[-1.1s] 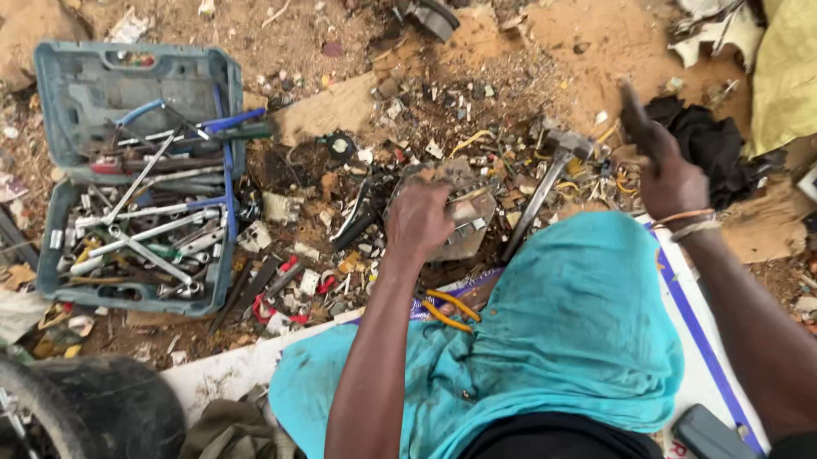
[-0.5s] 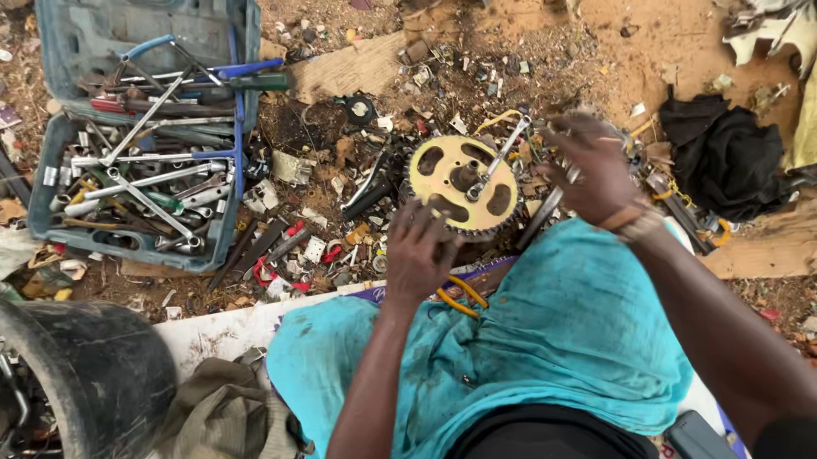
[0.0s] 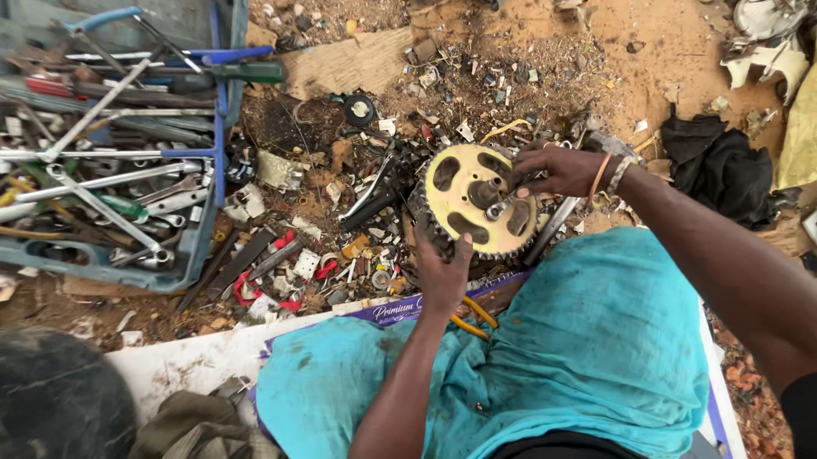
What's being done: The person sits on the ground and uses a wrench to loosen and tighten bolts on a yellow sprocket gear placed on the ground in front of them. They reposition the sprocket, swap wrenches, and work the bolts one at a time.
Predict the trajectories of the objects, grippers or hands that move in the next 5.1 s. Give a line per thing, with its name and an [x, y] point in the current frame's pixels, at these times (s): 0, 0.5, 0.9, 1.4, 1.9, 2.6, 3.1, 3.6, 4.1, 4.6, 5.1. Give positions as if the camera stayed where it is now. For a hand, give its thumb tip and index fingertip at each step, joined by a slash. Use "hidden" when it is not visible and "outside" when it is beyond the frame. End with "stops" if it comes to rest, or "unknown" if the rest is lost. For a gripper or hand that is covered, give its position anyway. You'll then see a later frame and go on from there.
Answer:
silver ring wrench: [517, 190] [521, 178] [557, 184] [488, 291] [467, 268] [605, 146] [557, 170] [547, 173] [552, 176] [556, 189] [473, 277]
left hand: [468, 235]/[434, 210] [457, 240]/[428, 215] [457, 237]/[427, 213] [435, 229]/[417, 225] [411, 219]/[400, 217] [491, 239]/[494, 219] [477, 223]/[469, 212] [464, 215]/[451, 212] [466, 216]/[462, 207] [456, 214]/[446, 209] [418, 237]/[415, 236]
right hand: [519, 197]/[505, 183] [528, 192]/[522, 182] [552, 195]/[554, 183] [498, 270]/[490, 271] [485, 251]/[470, 251] [595, 165]/[590, 161] [554, 185]/[547, 184] [542, 187]/[537, 185] [548, 188]/[545, 187] [550, 212]/[541, 205] [470, 277]/[463, 275]

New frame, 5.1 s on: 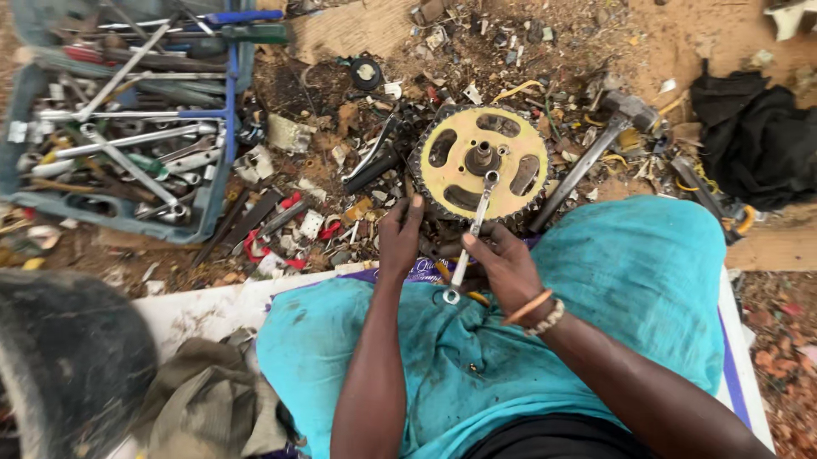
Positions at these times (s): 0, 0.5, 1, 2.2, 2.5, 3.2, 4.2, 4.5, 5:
silver ring wrench: [471, 237] [472, 230] [536, 132] [473, 220] [466, 214] [543, 128] [571, 118] [567, 126] [565, 128]
left hand: [421, 200]/[421, 202] [436, 190]/[443, 202] [440, 186]/[440, 201] [448, 176]/[440, 187] [443, 180]/[443, 188] [445, 190]/[436, 196] [481, 169]/[475, 160] [481, 167]/[475, 166] [486, 167]/[479, 168]
right hand: [469, 238]/[464, 237] [473, 230]/[462, 238] [569, 111]/[540, 113] [474, 214]/[461, 221] [476, 206]/[458, 218] [556, 112]/[547, 110] [575, 133]/[568, 135] [572, 140]/[565, 142] [573, 143]/[565, 144]

